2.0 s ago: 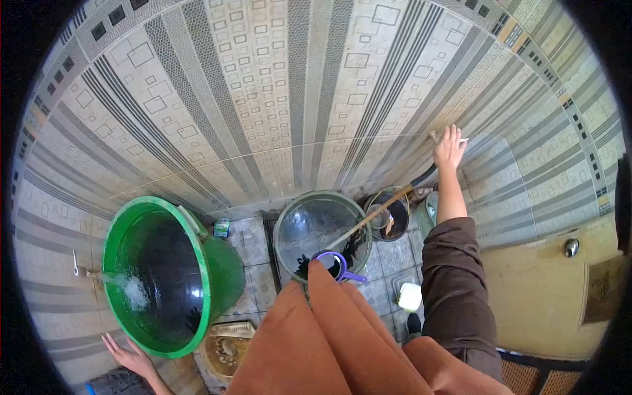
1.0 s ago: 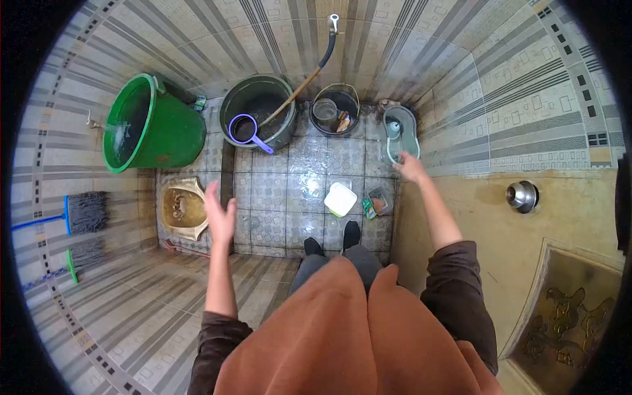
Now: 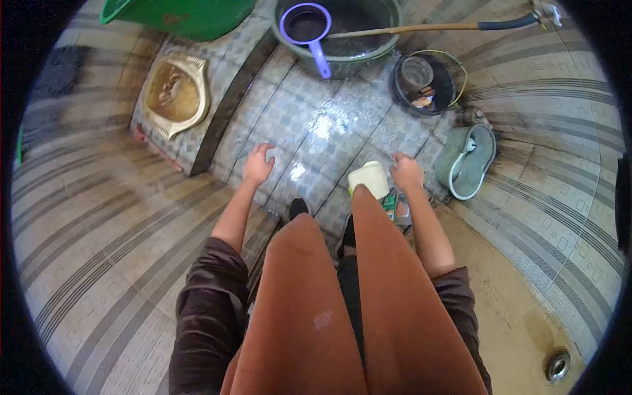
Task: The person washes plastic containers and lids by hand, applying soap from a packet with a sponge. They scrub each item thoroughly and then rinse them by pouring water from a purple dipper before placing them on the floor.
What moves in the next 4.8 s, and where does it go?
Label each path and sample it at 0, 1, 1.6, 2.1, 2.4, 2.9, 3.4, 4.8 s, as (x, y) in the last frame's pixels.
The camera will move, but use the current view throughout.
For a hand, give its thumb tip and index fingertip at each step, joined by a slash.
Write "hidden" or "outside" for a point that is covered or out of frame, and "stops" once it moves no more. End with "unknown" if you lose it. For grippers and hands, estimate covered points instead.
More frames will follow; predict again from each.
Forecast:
green divided lunch box: (355, 189) hidden (363, 138) (374, 139) (361, 128) (359, 131) (367, 127) (387, 142)
white lunch box lid: (368, 180) (371, 181) (369, 128) (371, 129) (380, 138) (377, 142) (401, 147) (373, 170)
left hand: (270, 157)/(268, 145) (361, 173)/(356, 167) (356, 130)/(353, 125) (355, 116)/(371, 122) (351, 116)/(374, 116) (353, 122)/(372, 121) (340, 115)/(367, 113) (375, 140)/(377, 134)
right hand: (393, 167)/(395, 156) (392, 155)/(400, 157) (374, 136)/(394, 131) (392, 124)/(390, 119) (363, 138)/(373, 124) (365, 142)/(371, 131) (404, 139)/(400, 132) (394, 208)/(401, 208)

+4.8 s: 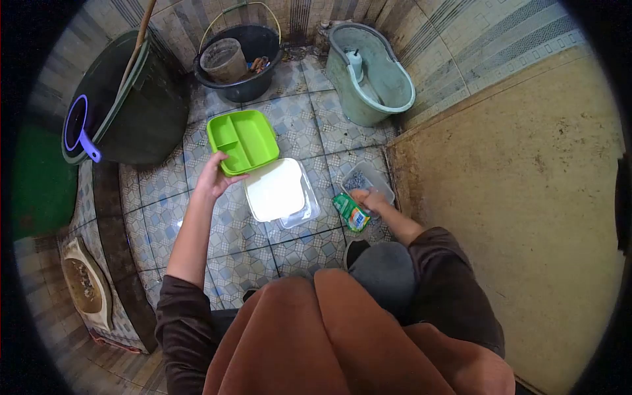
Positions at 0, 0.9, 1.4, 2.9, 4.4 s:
green divided lunch box: (243, 142) (292, 134) (324, 142) (331, 150) (331, 150)
green dish soap packet: (351, 211) (351, 210) (375, 198) (368, 197) (347, 207)
left hand: (225, 154)/(231, 147) (273, 145)/(277, 144) (320, 154)/(321, 153) (362, 194)/(357, 192) (337, 215)/(334, 208)
right hand: (359, 202)/(368, 194) (360, 219)/(369, 214) (383, 188)/(381, 173) (370, 195)/(369, 188) (355, 191)/(362, 183)

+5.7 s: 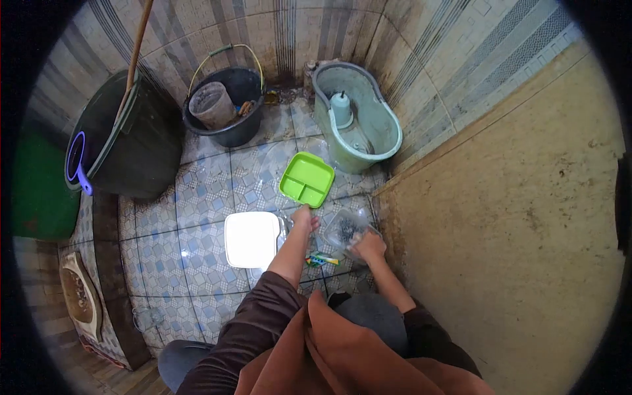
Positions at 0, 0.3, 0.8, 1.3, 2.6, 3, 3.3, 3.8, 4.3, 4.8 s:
green divided lunch box: (307, 180) (306, 175) (295, 163) (238, 132) (193, 184) (169, 168) (166, 167) (204, 177) (205, 182) (204, 171)
dish sponge: (355, 240) (359, 247) (344, 220) (290, 118) (222, 150) (194, 154) (193, 144) (207, 134) (168, 169) (173, 134)
left hand: (306, 202)/(302, 209) (311, 195)/(313, 198) (283, 169)/(278, 172) (233, 169)/(220, 158) (178, 200)/(157, 144) (149, 192)/(125, 146) (153, 190)/(121, 149) (162, 163)/(164, 150) (154, 172)/(159, 161) (150, 165)/(157, 148)
right hand: (353, 241)/(366, 236) (360, 250)/(369, 244) (341, 227)/(351, 218) (276, 112)/(287, 108) (209, 151)/(211, 147) (198, 162)/(195, 150) (179, 146)/(186, 131) (191, 154)/(209, 128) (159, 185)/(163, 176) (162, 171)/(161, 160)

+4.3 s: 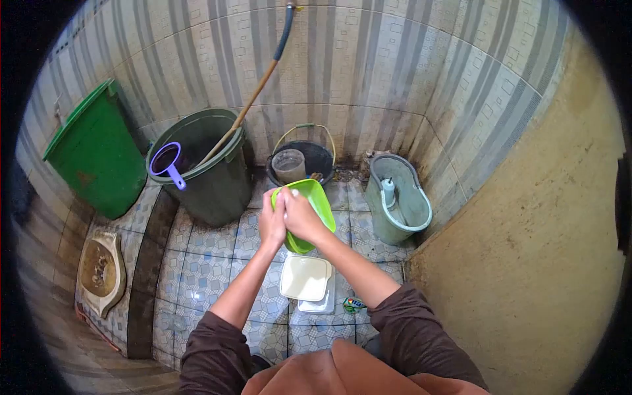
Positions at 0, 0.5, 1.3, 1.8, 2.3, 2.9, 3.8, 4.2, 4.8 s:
green divided lunch box: (307, 213) (316, 204) (266, 197) (273, 206) (291, 204) (289, 192) (288, 219) (248, 261) (263, 277)
dish sponge: (287, 196) (303, 174) (266, 219) (290, 195) (316, 169) (307, 215) (316, 226) (326, 230) (336, 220)
left hand: (275, 194)/(274, 190) (277, 187)/(281, 179) (239, 183)/(239, 181) (244, 191)/(266, 189) (275, 190)/(279, 203) (263, 203)/(276, 195) (290, 228)/(279, 229) (264, 274)/(263, 267) (283, 263)/(271, 266)
right hand: (278, 203)/(280, 199) (288, 194)/(288, 187) (260, 243)/(260, 223) (282, 215)/(291, 210) (312, 169)/(323, 171) (294, 212)/(300, 213) (319, 210)/(316, 218) (324, 214)/(323, 220) (330, 214)/(335, 217)

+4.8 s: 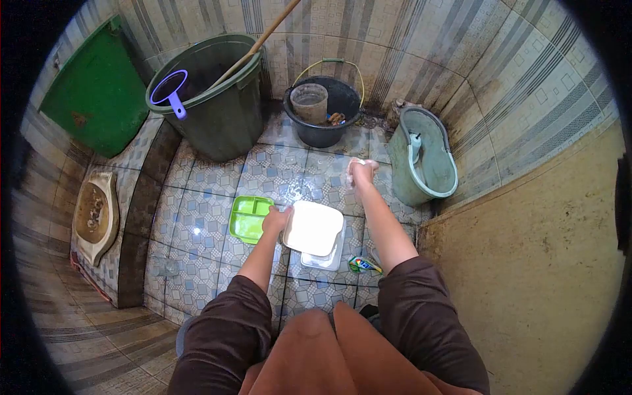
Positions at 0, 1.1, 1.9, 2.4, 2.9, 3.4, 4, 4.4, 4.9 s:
white lunch box lid: (312, 228) (341, 159) (344, 135) (335, 149) (302, 136) (323, 132) (355, 172) (311, 176) (247, 229)
dish sponge: (355, 168) (360, 135) (303, 165) (314, 143) (289, 151) (373, 116) (314, 150) (340, 153) (321, 249)
clear rectangular container: (325, 257) (325, 257) (325, 257) (325, 257) (325, 257) (325, 257) (325, 257) (325, 257) (325, 237)
left hand: (290, 208)/(276, 210) (326, 172)/(326, 154) (290, 132)/(295, 117) (300, 162)/(307, 124) (267, 143)/(274, 108) (308, 156)/(302, 131) (293, 147)/(323, 140) (285, 154)/(290, 147) (237, 223)/(230, 220)
right hand: (350, 160)/(355, 164) (349, 134)/(359, 129) (294, 160)/(303, 153) (302, 147)/(310, 123) (280, 171)/(280, 141) (347, 110)/(368, 110) (303, 152)/(312, 141) (332, 155)/(337, 145) (314, 263)/(318, 258)

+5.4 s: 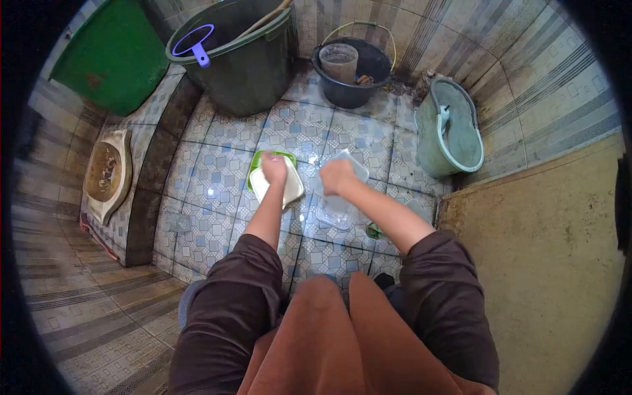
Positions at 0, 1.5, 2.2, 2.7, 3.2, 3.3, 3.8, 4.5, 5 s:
dish sponge: hidden (342, 116) (338, 106) (348, 112) (349, 110) (350, 110) (347, 115) (391, 124) hidden
clear rectangular container: (347, 174) (312, 98) (336, 87) (318, 93) (312, 92) (314, 94) (321, 107) (318, 86) (353, 109)
clear rectangular lid: (349, 171) (321, 93) (339, 82) (329, 86) (320, 83) (320, 85) (327, 98) (371, 110) (340, 202)
left hand: (284, 155)/(269, 150) (309, 108)/(324, 109) (312, 97)/(332, 98) (312, 99)/(341, 109) (308, 87)/(337, 97) (309, 88)/(338, 97) (314, 98)/(338, 108) (296, 90)/(314, 89) (343, 117)/(328, 99)
right hand: (328, 186)/(331, 180) (338, 118)/(342, 113) (337, 115)/(337, 107) (343, 116)/(341, 105) (342, 109)/(343, 104) (342, 108)/(344, 105) (341, 111)/(347, 109) (401, 113)/(402, 114) (361, 183)/(364, 183)

